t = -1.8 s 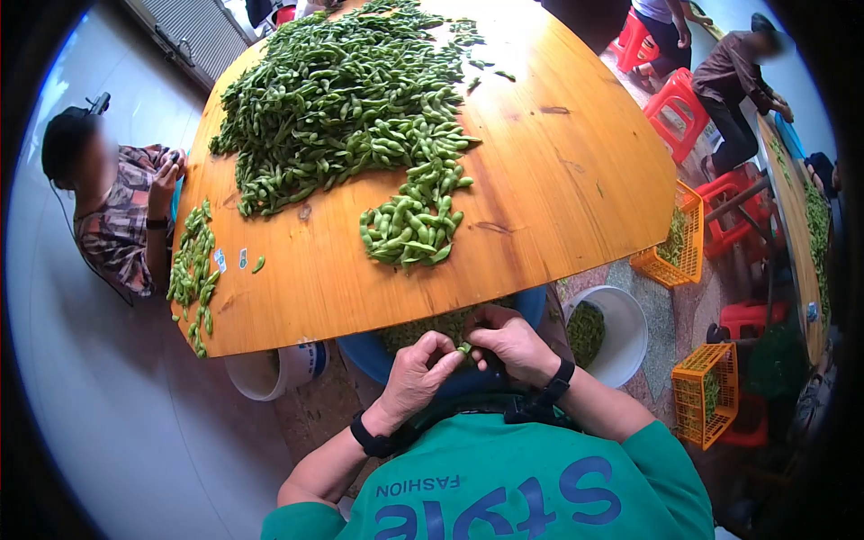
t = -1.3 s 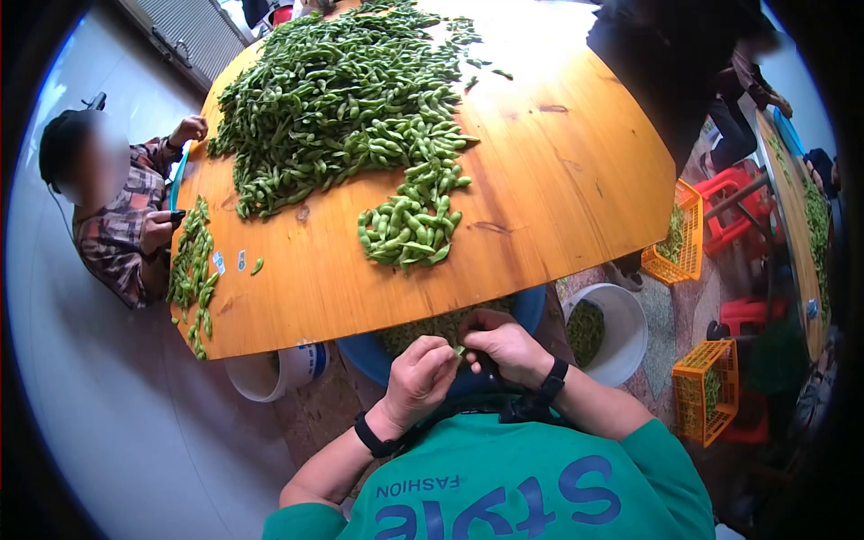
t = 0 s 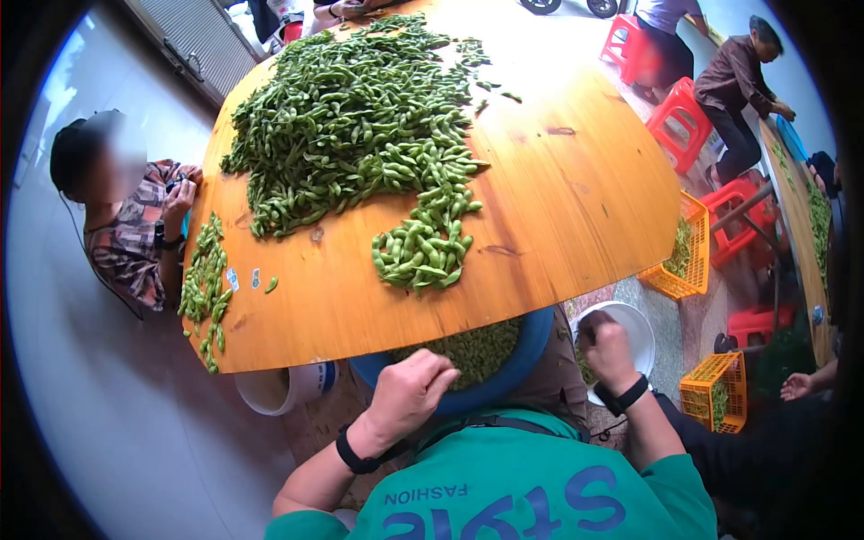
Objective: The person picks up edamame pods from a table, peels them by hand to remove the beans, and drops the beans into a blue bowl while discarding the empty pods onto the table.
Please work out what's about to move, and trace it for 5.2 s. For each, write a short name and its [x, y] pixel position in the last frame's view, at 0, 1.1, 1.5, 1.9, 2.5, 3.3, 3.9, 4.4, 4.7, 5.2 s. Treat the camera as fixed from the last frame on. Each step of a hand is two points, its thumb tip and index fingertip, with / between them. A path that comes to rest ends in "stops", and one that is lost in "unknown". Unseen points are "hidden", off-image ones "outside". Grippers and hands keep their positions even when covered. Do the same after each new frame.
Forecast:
green edamame pod: hidden [452, 334] [462, 348] [461, 364] [461, 360] stops
left hand: [448, 368]/[447, 356] [443, 342]/[443, 334] [455, 358]/[450, 354] [453, 368]/[455, 364] [450, 357]/[458, 362] [450, 357]/[461, 360] [458, 372]/[455, 359] [456, 358]/[460, 357] [445, 354]/[452, 354] [448, 351]/[458, 360]
right hand: [583, 339]/[586, 325] [468, 345]/[457, 340] [473, 353]/[467, 339] [472, 363]/[469, 362] [471, 367]/[466, 360] [469, 361]/[461, 352] [466, 360]/[465, 356] [466, 354]/[464, 357] [465, 356]/[463, 351] [464, 361]/[461, 355]

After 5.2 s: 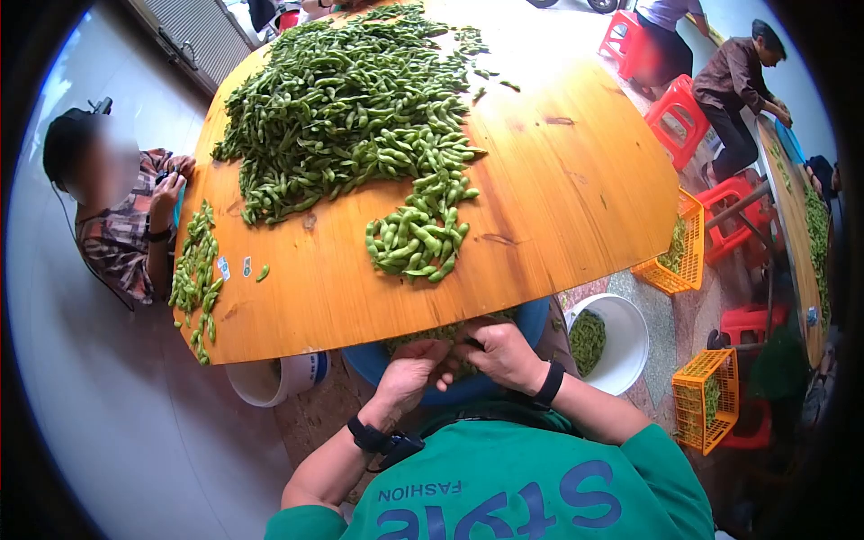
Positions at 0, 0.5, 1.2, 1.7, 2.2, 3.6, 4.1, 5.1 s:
green edamame pod: hidden hidden [396, 270] [444, 328] [455, 347] [454, 350] [458, 353] hidden
left hand: [443, 342]/[453, 350] [439, 356]/[439, 342] [414, 287]/[413, 278] [433, 335]/[434, 329] [452, 353]/[448, 350] [443, 345]/[451, 350] [455, 348]/[459, 363] [439, 287]/[434, 276]
right hand: [459, 352]/[456, 345] [549, 334]/[550, 328] [508, 343]/[495, 332] [468, 334]/[461, 318] [468, 348]/[465, 336] [459, 353]/[461, 345] [461, 360]/[464, 357] [564, 340]/[567, 326]

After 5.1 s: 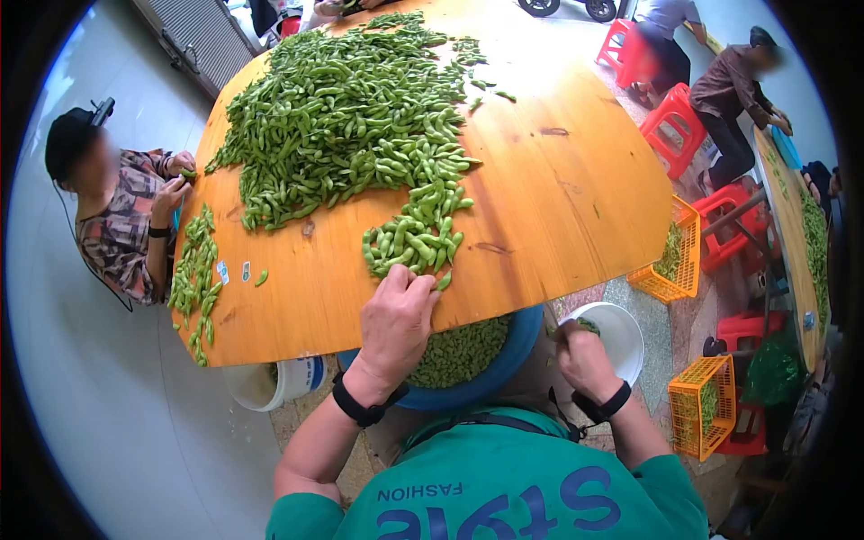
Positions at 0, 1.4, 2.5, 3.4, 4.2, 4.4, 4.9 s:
green edamame pod: [443, 282] [449, 364] [444, 361] [459, 365] [461, 360] [459, 354] [454, 360]
left hand: [433, 294]/[429, 283] [442, 363]/[449, 370] [437, 352]/[450, 356] [455, 370]/[450, 362] [457, 368]/[452, 361] [447, 362]/[450, 356] [448, 363]/[447, 358]
right hand: [557, 347]/[560, 333] [460, 365]/[457, 360] [449, 359]/[454, 359] [464, 352]/[462, 349] [466, 358]/[461, 360] [467, 360]/[461, 358] [459, 358]/[461, 364]

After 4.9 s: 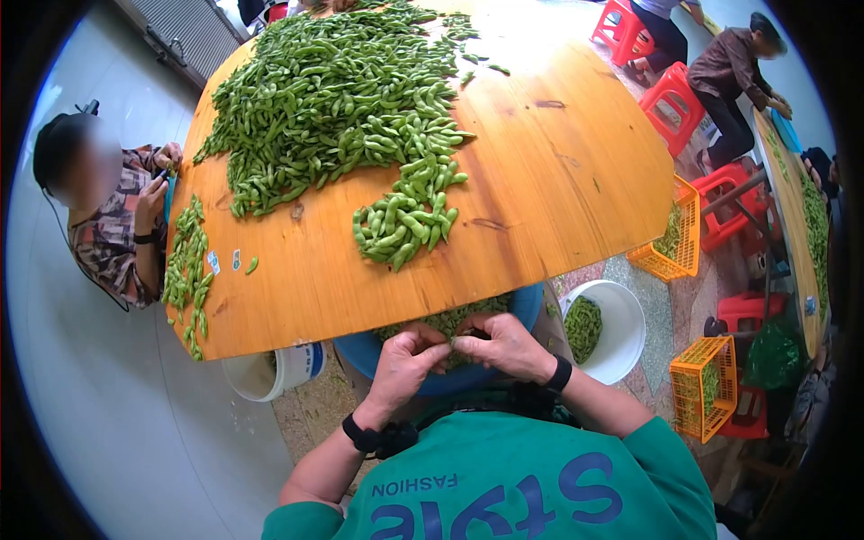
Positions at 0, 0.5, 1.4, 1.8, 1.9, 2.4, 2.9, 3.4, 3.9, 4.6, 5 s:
green edamame pod: [452, 343] [459, 342] [450, 338] [465, 341] [472, 344] [473, 339] hidden hidden hidden hidden hidden
green edamame pod: hidden hidden hidden hidden hidden hidden hidden hidden hidden [404, 281] [450, 321]
left hand: [446, 345]/[445, 340] [453, 347]/[445, 344] [436, 332]/[446, 336] [454, 338]/[462, 339] [464, 337]/[474, 340] [461, 332]/[472, 331] [433, 320]/[444, 324] [447, 325]/[455, 327] [427, 318]/[420, 303] [399, 289]/[399, 288] [443, 329]/[441, 325]
right hand: [458, 340]/[460, 347] [461, 337]/[463, 348] [459, 336]/[460, 333] [471, 350]/[474, 337] [475, 354]/[483, 342] [477, 346]/[481, 340] [581, 331]/[591, 299] [461, 345]/[476, 340] [589, 320]/[592, 311] [465, 312]/[458, 300] [467, 323]/[460, 310]

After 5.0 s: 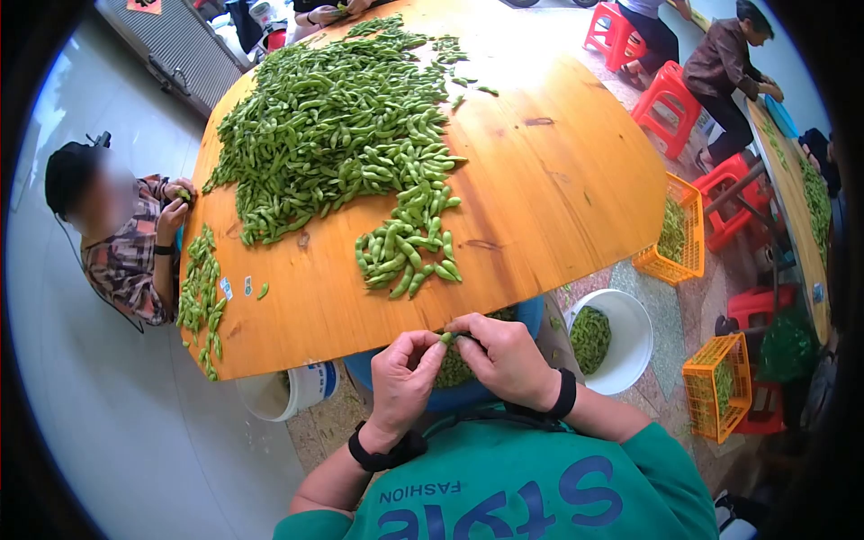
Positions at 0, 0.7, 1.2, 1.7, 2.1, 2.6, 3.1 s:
green edamame pod: [447, 337] [456, 361] [456, 356] [451, 355] [449, 355] hidden hidden
left hand: [441, 346]/[439, 342] [453, 367]/[450, 362] [452, 364]/[447, 356] [440, 349]/[449, 350] [440, 349]/[453, 349] [444, 351]/[453, 354] [435, 363]/[428, 356]
right hand: [462, 339]/[455, 327] [463, 361]/[458, 362] [466, 354]/[463, 350] [463, 355]/[459, 359] [458, 357]/[458, 347] [457, 358]/[461, 354] [544, 338]/[543, 332]

